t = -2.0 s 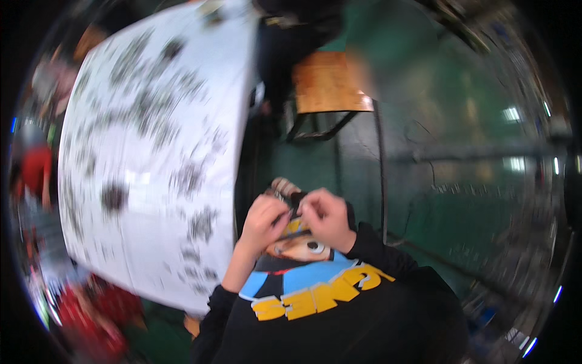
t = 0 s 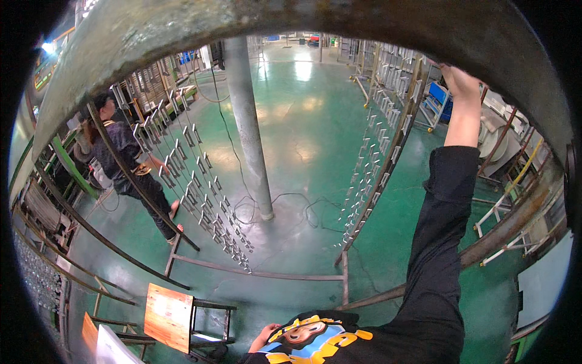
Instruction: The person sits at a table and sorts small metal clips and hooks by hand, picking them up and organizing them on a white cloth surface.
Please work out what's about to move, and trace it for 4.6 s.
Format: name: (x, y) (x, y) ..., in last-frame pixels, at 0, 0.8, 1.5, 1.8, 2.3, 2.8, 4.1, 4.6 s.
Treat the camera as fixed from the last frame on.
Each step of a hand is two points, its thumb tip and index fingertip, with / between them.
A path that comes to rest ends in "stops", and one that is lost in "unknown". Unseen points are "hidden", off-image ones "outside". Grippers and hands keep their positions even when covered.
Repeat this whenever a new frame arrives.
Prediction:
long chain of metal hooks and clips: (380, 127) (378, 132) (355, 187) (355, 187) (355, 187) (355, 187) (355, 187) hidden
chain of linked wire hooks and clips: hidden hidden hidden hidden (344, 239) (349, 244) (318, 284) (239, 343)
left hand: (281, 328)/(281, 326) (275, 331)/(276, 333) (274, 341)/(275, 341) (269, 338)/(271, 338) (266, 350)/(268, 348) (273, 351)/(274, 349) outside outside
right hand: (445, 46)/(438, 42) (447, 34)/(437, 44) (450, 126)/(440, 134) (345, 244)/(350, 240) (342, 243)/(342, 241) (349, 246)/(350, 246) (320, 284)/(318, 282) (244, 343)/(240, 342)

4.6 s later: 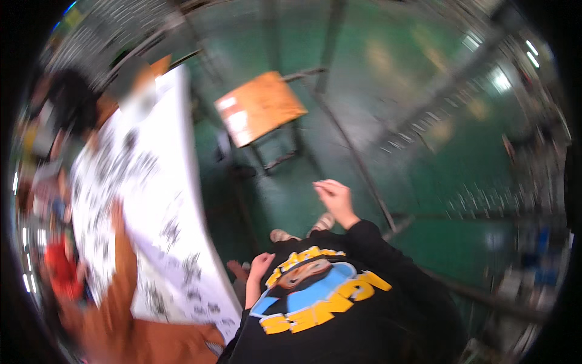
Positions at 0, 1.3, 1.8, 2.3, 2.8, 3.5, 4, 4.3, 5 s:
chain of linked wire hooks and clips: (316, 185) (211, 243) (202, 255) (198, 254) (202, 259) (211, 259) (210, 258) (202, 261) (192, 263)
flat metal clip: hidden (192, 269) (188, 265) (193, 258) (200, 261) (210, 260) (210, 259) (205, 260) hidden
wire hook: hidden hidden hidden hidden hidden (165, 211) (165, 235) (197, 261) (194, 258)
left hand: (273, 255)/(271, 259) (195, 270)/(191, 269) (190, 266)/(190, 266) (196, 259)/(196, 258) (203, 262)/(202, 261) (214, 262)/(210, 263) (214, 261)/(211, 262) (210, 262)/(207, 263) (199, 271)/(196, 272)
right hand: (319, 190)/(318, 185) (215, 237)/(208, 241) (207, 252)/(202, 255) (203, 253)/(199, 255) (209, 254)/(204, 258) (167, 210)/(167, 210) (168, 235)/(171, 233) (195, 257)/(198, 258) (197, 258)/(193, 259)

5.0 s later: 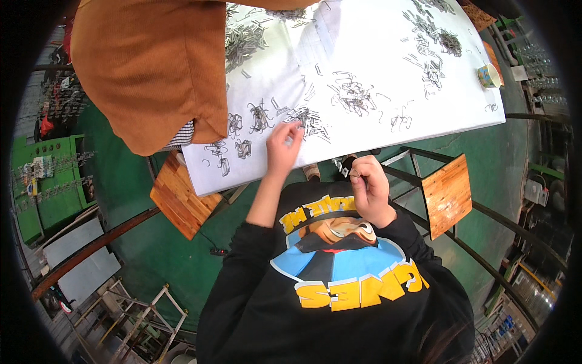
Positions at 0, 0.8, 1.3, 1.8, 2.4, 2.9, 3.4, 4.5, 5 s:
chain of linked wire hooks and clips: (344, 167) (341, 167) (336, 173) (337, 183) (335, 176) stops
wire hook: (353, 175) (345, 171) (337, 174) hidden hidden hidden hidden hidden hidden
flat metal clip: (299, 125) (324, 138) (334, 168) (337, 182) (335, 175) stops
left hand: (303, 134)/(301, 128) (321, 141)/(321, 140) (333, 175)/(334, 171) (333, 187)/(334, 183) (331, 180)/(332, 176) stops
right hand: (352, 176)/(353, 175) (347, 175)/(347, 173) (339, 182)/(339, 173) (368, 94)/(370, 92) (380, 92)/(377, 96) (381, 90)/(382, 98) (412, 99)/(416, 107) (418, 97)/(417, 102) (377, 96)/(378, 95)

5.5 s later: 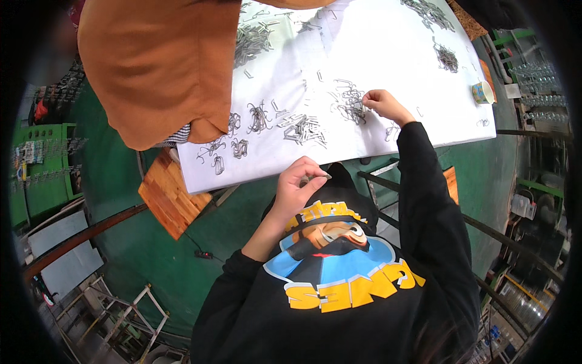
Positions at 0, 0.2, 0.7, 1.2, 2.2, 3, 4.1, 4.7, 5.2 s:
chain of linked wire hooks and clips: (328, 177) (324, 174) (325, 172) (333, 178) (336, 169) (340, 186) (325, 172) (320, 177) (343, 167)
wire hook: (364, 100) (354, 126) (330, 171) (340, 182) (335, 173) hidden hidden hidden hidden
wire hook: hidden hidden hidden hidden hidden (351, 92) (331, 168) (337, 183) (356, 170)
left hand: (323, 181)/(324, 177) (320, 179)/(321, 175) (320, 176)/(319, 173) (322, 174)/(321, 164) (332, 167)/(334, 166) (335, 187)/(334, 184) (319, 175)/(318, 173) (307, 158)/(304, 150) (296, 121)/(296, 116)
right hand: (365, 104)/(365, 105) (355, 129)/(355, 130) (336, 162)/(337, 163) (341, 184)/(345, 183) (336, 178)/(337, 173) (355, 102)/(353, 99) (338, 159)/(335, 161) (337, 183)/(337, 181) (356, 169)/(357, 168)

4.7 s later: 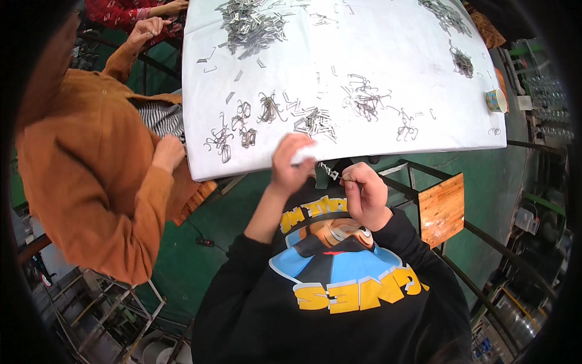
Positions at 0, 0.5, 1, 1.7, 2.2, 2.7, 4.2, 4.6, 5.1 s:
chain of linked wire hooks and clips: (329, 171) (353, 162) (343, 161) (335, 175) (332, 170) (336, 167) (335, 166) (337, 164) (335, 174)
wire hook: (346, 178) (367, 166) (345, 161) hidden hidden hidden hidden hidden hidden
flat metal clip: hidden (306, 109) (341, 151) (334, 174) (331, 169) (334, 164) hidden hidden hidden
wire hook: hidden hidden hidden (366, 95) (372, 104) (343, 162) (342, 169) (338, 167) hidden
flat metal clip: hidden hidden hidden hidden hidden hidden (334, 141) (338, 155) (335, 173)
left hand: (317, 151)/(314, 142) (307, 113)/(308, 108) (336, 155)/(335, 149) (330, 179)/(327, 175) (327, 174)/(324, 171) (329, 172)/(327, 167) (332, 142)/(330, 140) (334, 158)/(332, 156) (329, 176)/(327, 174)
right hand: (346, 179)/(346, 177) (367, 166)/(368, 165) (346, 166)/(346, 162) (369, 98)/(368, 96) (376, 100)/(374, 104) (350, 154)/(346, 158) (344, 173)/(344, 171) (337, 171)/(337, 167) (366, 121)/(363, 117)

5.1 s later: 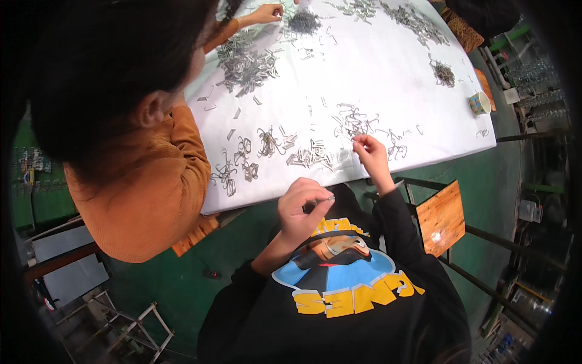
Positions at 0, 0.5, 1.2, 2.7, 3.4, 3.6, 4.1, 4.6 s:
chain of linked wire hooks and clips: (331, 197) (328, 202) (322, 197) (329, 196) (328, 200) (332, 195) (314, 194) (302, 195)
wire hook: hidden (351, 116) (337, 187) (343, 200) (330, 205) hidden hidden hidden
flat metal clip: hidden hidden hidden (322, 174) (326, 191) (332, 194) (314, 193) (302, 194)
left hand: (326, 200)/(325, 197) (326, 204)/(323, 203) (319, 200)/(318, 199) (319, 171)/(316, 172) (325, 194)/(321, 196) (329, 196)/(325, 195) (313, 195)/(309, 195) (301, 198)/(296, 198)
right hand: (356, 146)/(353, 143) (351, 120)/(352, 120) (339, 185)/(340, 185) (341, 203)/(344, 201) (330, 207)/(333, 204) (331, 201)/(334, 196) (355, 110)/(353, 104) (347, 105)/(347, 103)

